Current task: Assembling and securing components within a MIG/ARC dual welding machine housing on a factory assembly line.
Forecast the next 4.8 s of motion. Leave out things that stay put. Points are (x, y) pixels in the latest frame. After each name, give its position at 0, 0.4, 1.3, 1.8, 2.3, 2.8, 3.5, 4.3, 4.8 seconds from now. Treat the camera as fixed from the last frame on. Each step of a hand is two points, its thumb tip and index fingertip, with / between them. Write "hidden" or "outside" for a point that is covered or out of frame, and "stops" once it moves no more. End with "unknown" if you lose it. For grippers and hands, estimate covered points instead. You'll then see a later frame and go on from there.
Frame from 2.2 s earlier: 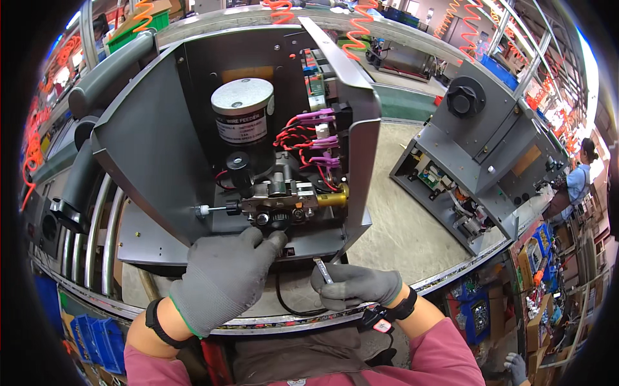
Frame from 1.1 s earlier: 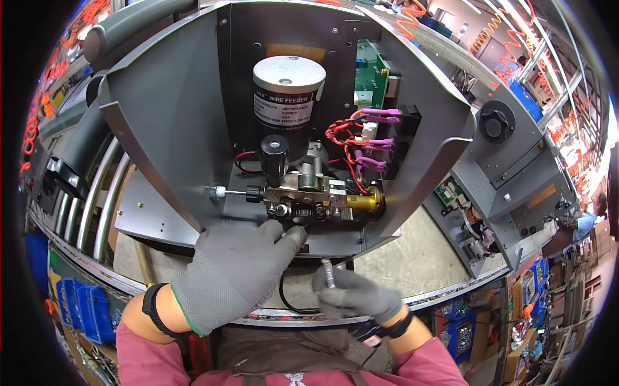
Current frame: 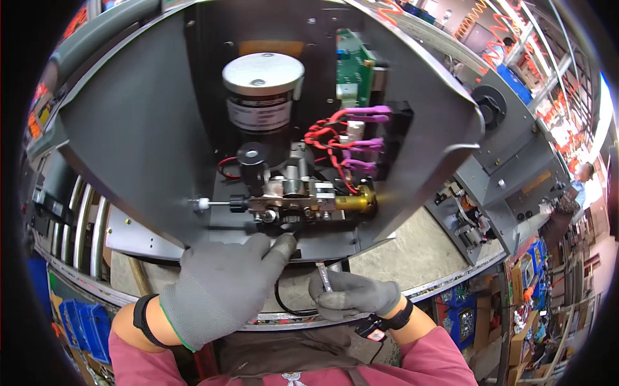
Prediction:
small silver wrench: hidden hidden (271, 252) (255, 234) (259, 238) (257, 232) (259, 229) (229, 228) hidden
small adhesive tube: (324, 277) (310, 265) (282, 275) (290, 273) (277, 275) (268, 271) (259, 271) (248, 270) (244, 265)
left hand: (260, 270)/(284, 240) (239, 259)/(260, 226) (243, 289)/(247, 270) (238, 279)/(246, 253) (245, 291)/(252, 258) (237, 279)/(246, 251) (238, 267)/(248, 244) (210, 264)/(220, 241) (203, 252)/(212, 215)
right hand: (323, 297)/(325, 305) (307, 278)/(296, 287) (287, 291)/(269, 290) (289, 279)/(270, 280) (268, 287)/(250, 279) (255, 284)/(246, 276) (237, 283)/(231, 269) (251, 290)/(241, 278) (235, 286)/(228, 277)

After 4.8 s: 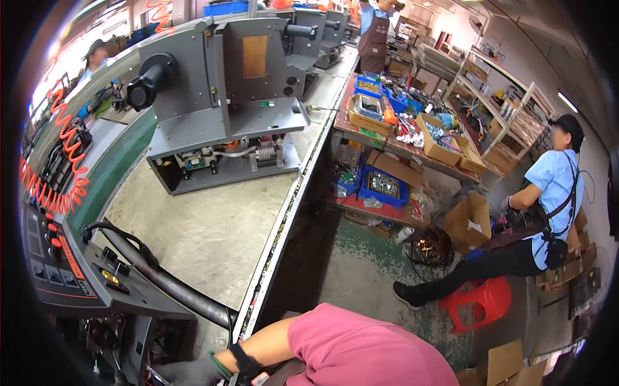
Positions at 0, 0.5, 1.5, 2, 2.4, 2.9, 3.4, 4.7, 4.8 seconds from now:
larger silver ring wrench: hidden hidden hidden hidden hidden hidden (406, 129) (448, 57) (429, 51)
small adhesive tube: (157, 375) (160, 357) hidden hidden hidden hidden hidden (444, 65) (425, 58)
right hand: outside (168, 382)/(177, 384) (154, 369)/(163, 381) (313, 118)/(306, 130) (347, 112)/(350, 114) (393, 123)/(397, 128) (411, 126)/(419, 130) (433, 58)/(433, 63) (416, 53)/(413, 60)

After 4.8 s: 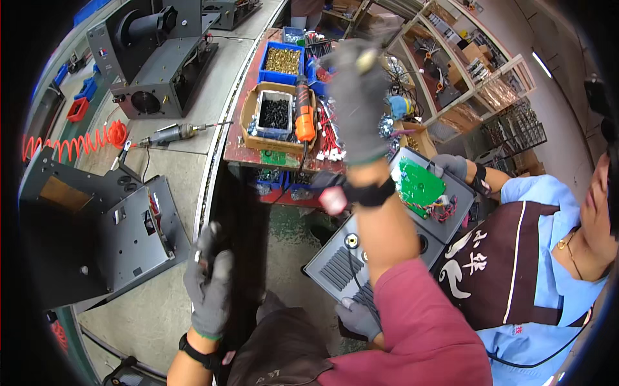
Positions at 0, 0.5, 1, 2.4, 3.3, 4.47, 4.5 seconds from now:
larger silver ring wrench: (379, 43) (305, 223) hidden hidden (293, 227) (201, 257) (201, 257)
red and black wires with white connectors: hidden (232, 279) hidden (207, 309) (152, 289) (172, 339) (173, 340)
left hand: (225, 253)/(214, 227) (219, 290)/(219, 291) (176, 307)/(176, 305) (202, 315)/(201, 312) (166, 293)/(196, 300) (186, 328)/(193, 308) (187, 328)/(194, 308)
right hand: (344, 53)/(339, 61) (286, 217)/(278, 219) (296, 187)/(299, 186) (265, 242)/(264, 237) (281, 251)/(257, 240) (193, 288)/(192, 291) (194, 288)/(192, 291)

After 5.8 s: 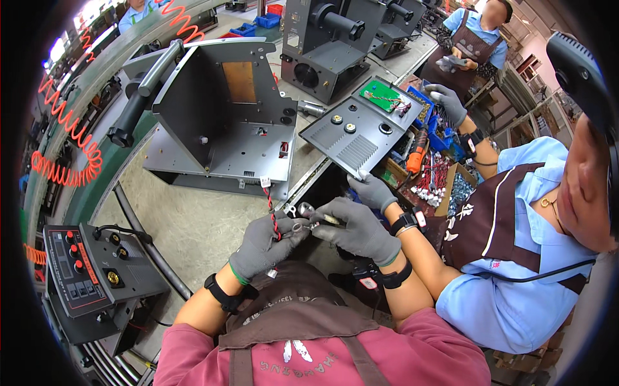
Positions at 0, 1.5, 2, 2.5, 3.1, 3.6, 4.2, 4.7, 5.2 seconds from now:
small silver wrench: (290, 231) hidden (295, 193) (291, 194) (295, 184) hidden hidden hidden hidden
larger silver ring wrench: (317, 215) hidden hidden hidden hidden (358, 88) (359, 139) hidden hidden
red and black wires with white connectors: (274, 220) (280, 166) (283, 164) (279, 165) (287, 146) (300, 146) (304, 142) (312, 128) hidden
left hand: (301, 235)/(304, 227) (281, 180)/(282, 182) (275, 166)/(283, 165) (277, 165)/(282, 161) (288, 155)/(290, 154) (283, 159)/(287, 161) (287, 158)/(288, 156) (302, 169)/(301, 160) (305, 196)/(306, 191)
right hand: (319, 231)/(317, 216) (281, 146)/(275, 145) (285, 145)/(277, 143) (285, 143)/(276, 140) (290, 142)/(281, 141) (362, 101)/(362, 101) (365, 144)/(362, 138) (306, 143)/(301, 150) (310, 163)/(313, 148)

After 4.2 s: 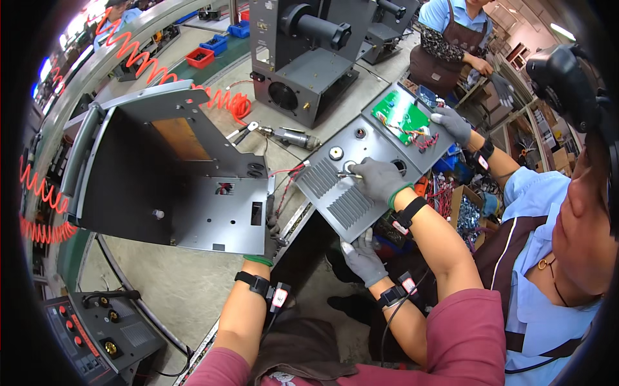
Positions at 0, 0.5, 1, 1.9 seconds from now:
larger silver ring wrench: (352, 175) hidden hidden (161, 383)
red and black wires with white connectors: (287, 180) (296, 162) hidden hidden
left hand: (269, 203)/(271, 199) (288, 212)/(287, 200) (292, 250)/(294, 240) (139, 379)/(150, 372)
right hand: (360, 181)/(356, 172) (288, 189)/(284, 195) (289, 240)/(292, 216) (151, 376)/(154, 376)

